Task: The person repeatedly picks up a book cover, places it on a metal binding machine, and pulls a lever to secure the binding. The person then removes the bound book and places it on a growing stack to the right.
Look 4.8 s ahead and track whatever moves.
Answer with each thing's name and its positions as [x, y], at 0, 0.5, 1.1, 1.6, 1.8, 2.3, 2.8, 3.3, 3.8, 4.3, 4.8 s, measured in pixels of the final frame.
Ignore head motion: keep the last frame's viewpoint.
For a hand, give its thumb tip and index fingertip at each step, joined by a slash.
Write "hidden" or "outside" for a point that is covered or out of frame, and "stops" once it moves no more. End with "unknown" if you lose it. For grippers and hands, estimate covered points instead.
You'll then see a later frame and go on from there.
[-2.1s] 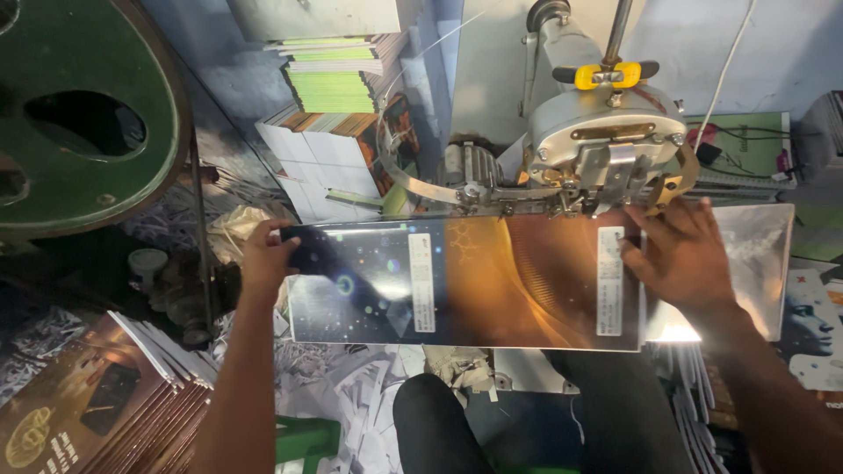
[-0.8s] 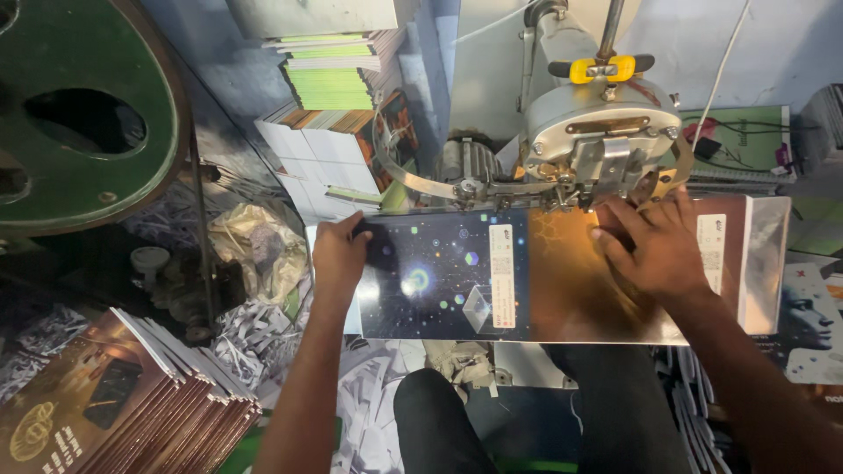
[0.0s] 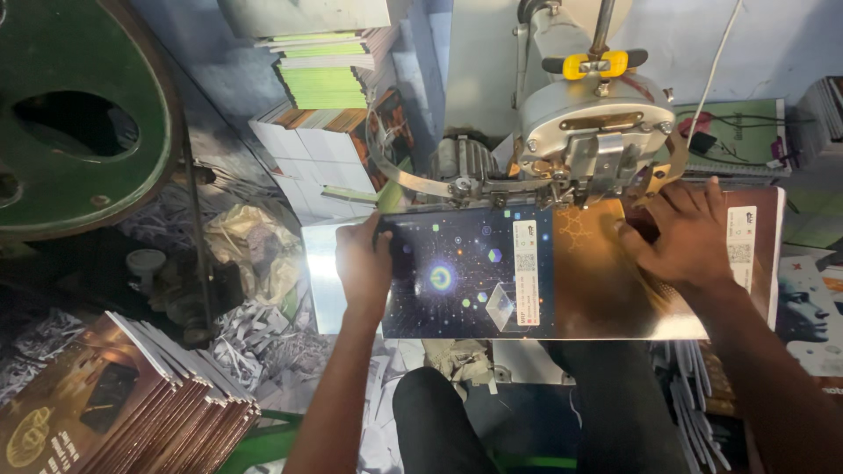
long blue and brown glossy notebook: [566, 267] [614, 269] [631, 269] [675, 268] [682, 267] [711, 267] [746, 265] [758, 261] [762, 272] outside outside
left hand: [386, 236]/[376, 214] [426, 247]/[421, 230] [442, 249]/[439, 230] [485, 253]/[482, 227] [493, 254]/[490, 226] [513, 251]/[514, 226] [543, 259]/[543, 227] [552, 259]/[549, 227] [555, 267]/[552, 234] stops
right hand: [622, 231]/[641, 201] [610, 236]/[626, 205] [599, 238]/[600, 194] [614, 233]/[626, 198] [624, 233]/[640, 196] [595, 232]/[599, 199] [619, 227]/[624, 199] [631, 229]/[633, 204] [768, 250]/[743, 187] outside outside

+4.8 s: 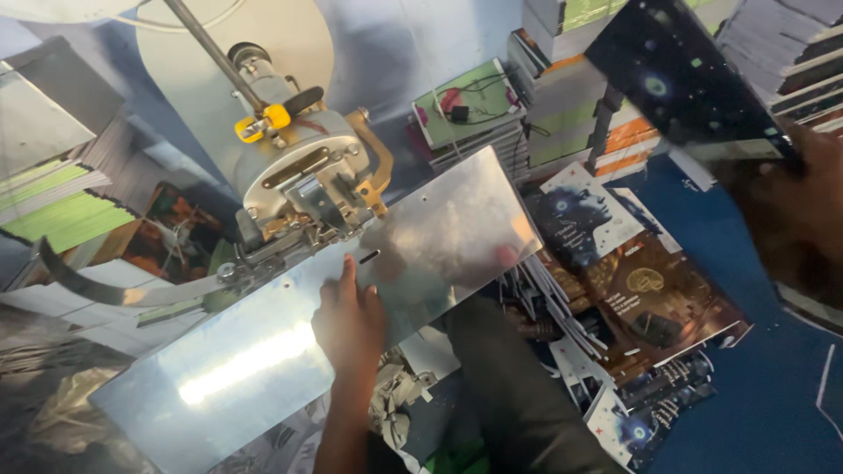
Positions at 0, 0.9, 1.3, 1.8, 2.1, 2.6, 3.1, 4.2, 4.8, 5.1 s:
long blue and brown glossy notebook: [751, 171] [634, 267] [595, 270] [595, 270] [595, 270] [595, 270] [595, 270] hidden hidden hidden
left hand: [372, 291]/[348, 258] [376, 295]/[352, 263] [367, 302]/[353, 276] [316, 326]/[307, 344] [301, 335]/[294, 340] [265, 381]/[244, 352] [199, 446]/[167, 433] outside outside outside
right hand: [760, 169]/[759, 138] [585, 230]/[591, 195] [548, 205]/[552, 164] [408, 270]/[390, 243] [343, 308]/[321, 284] [260, 348]/[221, 332] [229, 351]/[194, 320] [233, 354]/[198, 325] [212, 381]/[177, 359] outside

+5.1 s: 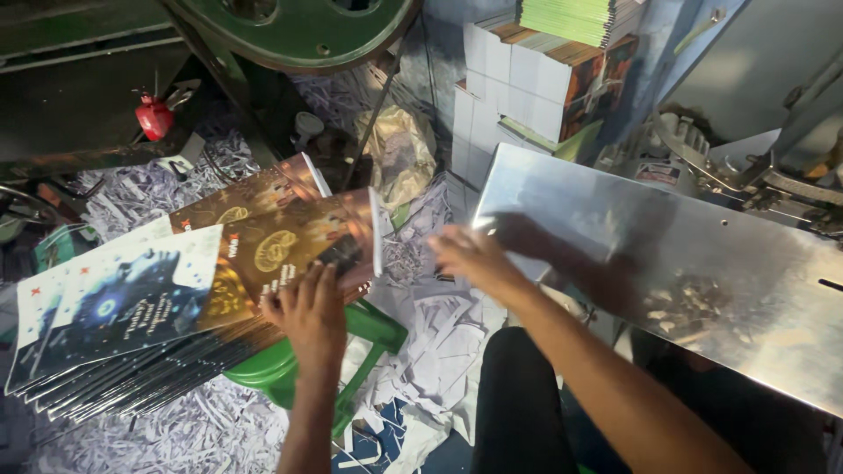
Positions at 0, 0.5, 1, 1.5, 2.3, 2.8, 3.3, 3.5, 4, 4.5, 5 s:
long blue and brown glossy notebook: [213, 276] [261, 287] [328, 253] [345, 246] [393, 246] [434, 243] [439, 225] [447, 222] [435, 228] [414, 220] [409, 132]
left hand: [339, 286]/[329, 266] [411, 329]/[390, 292] [382, 208]/[372, 174] [396, 202]/[383, 181] [392, 191]/[372, 183] [307, 186]/[296, 179] [239, 222]/[259, 221] [195, 231]/[206, 191] [225, 166]/[216, 137] [202, 130]/[194, 107] [198, 32]/outside
right hand: [436, 241]/[438, 231] [419, 265]/[412, 251] [477, 251]/[469, 233] [492, 251]/[488, 225] [569, 264]/[555, 249] [641, 269]/[622, 253] [657, 256]/[637, 254] [684, 233]/[649, 227] [682, 267]/[684, 293] [655, 296]/[631, 286] [619, 236]/[611, 242]

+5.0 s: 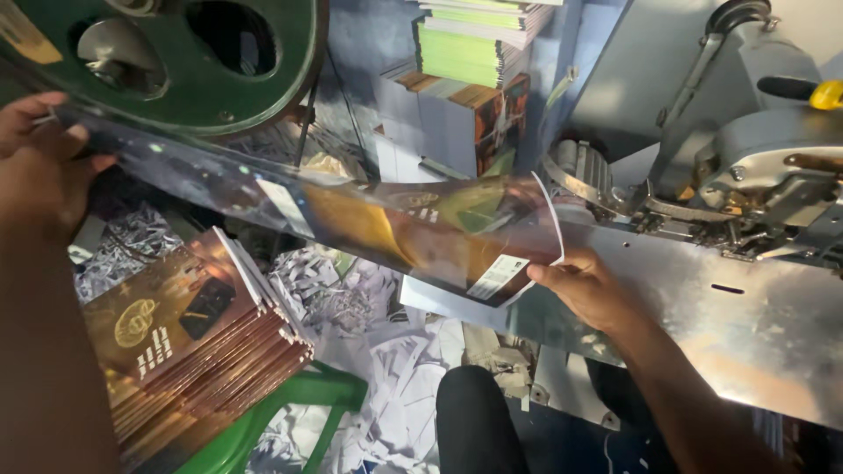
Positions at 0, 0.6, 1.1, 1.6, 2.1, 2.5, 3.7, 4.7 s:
long blue and brown glossy notebook: [316, 215] [408, 234] [444, 257] [486, 262] [522, 271] [542, 274] [605, 296] [656, 310]
left hand: [79, 136]/[59, 104] [259, 154]/[259, 135] [312, 188]/[312, 167] [346, 194]/[349, 174] [372, 199]/[376, 177] [384, 200]/[389, 180] [430, 214]/[427, 192] [472, 225]/[467, 201]
right hand: [538, 273]/[533, 279] [584, 243]/[585, 265] [624, 254]/[632, 270] [685, 264]/[690, 271] [734, 275]/[747, 291] [754, 290]/[784, 244] [841, 320]/outside outside

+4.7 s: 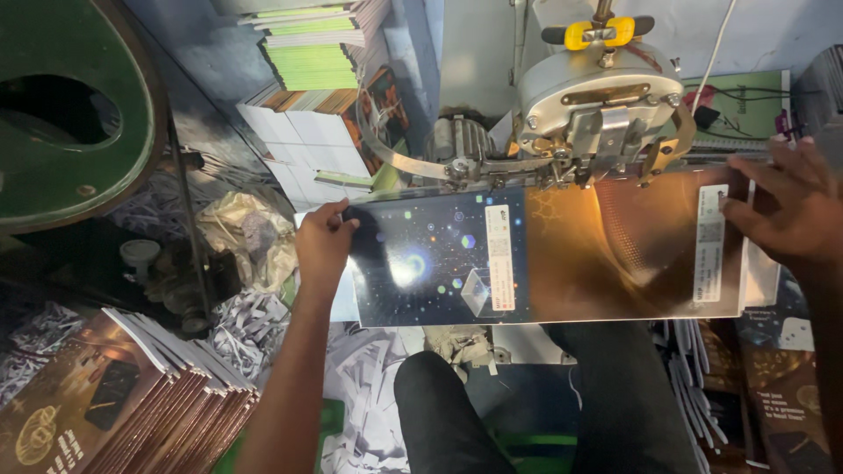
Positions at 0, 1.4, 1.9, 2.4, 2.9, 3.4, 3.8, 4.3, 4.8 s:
long blue and brown glossy notebook: [537, 255] [549, 251] [581, 253] [607, 254] [625, 254] [659, 254] [686, 254] [690, 254] [729, 251]
left hand: [356, 224]/[346, 201] [366, 219]/[353, 196] [392, 219]/[375, 207] [412, 233]/[412, 212] [422, 233]/[426, 214] [457, 236]/[458, 213] [481, 238]/[485, 209] [486, 239]/[492, 209] [519, 240]/[529, 204]
right hand: [733, 216]/[731, 207] [738, 206]/[755, 157] [601, 212]/[613, 169] [616, 215]/[637, 172] [633, 219]/[659, 179] [594, 223]/[605, 177] [621, 221]/[632, 176] [617, 221]/[626, 169] [608, 229]/[613, 175]

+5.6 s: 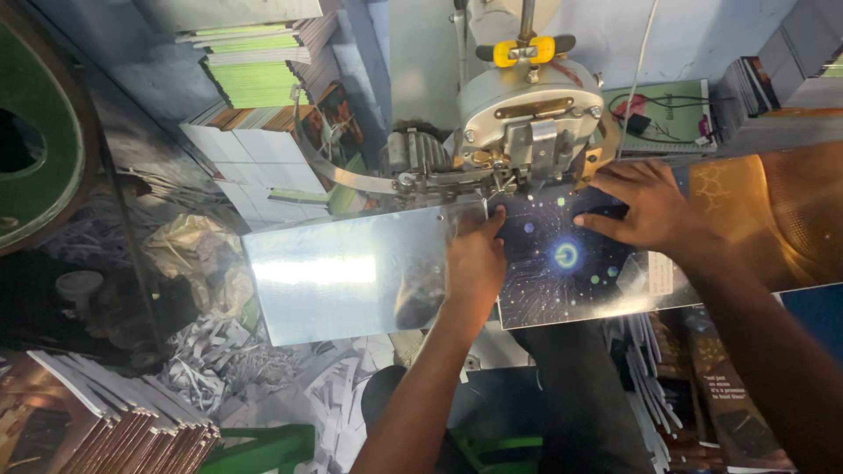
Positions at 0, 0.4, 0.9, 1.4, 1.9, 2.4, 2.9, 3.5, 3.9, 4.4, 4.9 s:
long blue and brown glossy notebook: [692, 234] [703, 242] [791, 264] outside outside [768, 357] [711, 372] [711, 372] [711, 372] [711, 372] hidden
long blue and brown glossy notebook: [29, 424] [29, 424] [29, 424] [29, 424] [29, 424] [29, 424] [29, 424] [29, 424] [29, 424] outside outside
left hand: [496, 242]/[502, 210] [504, 247]/[491, 209] [507, 254]/[499, 221] [512, 258]/[507, 222] [514, 261]/[511, 224] [513, 268]/[507, 228] [391, 320]/[375, 287] [197, 409]/[165, 386] [131, 445]/[29, 446] [92, 443]/[33, 439] [86, 459]/[67, 443]
right hand: [583, 226]/[586, 183] [681, 223]/[655, 161] [796, 234]/[806, 200] outside [777, 331]/[807, 301] [739, 289]/[759, 258] [586, 263]/[581, 234] [423, 279]/[402, 251] [414, 284]/[396, 250] [409, 283]/[394, 248] [329, 297]/[321, 262]

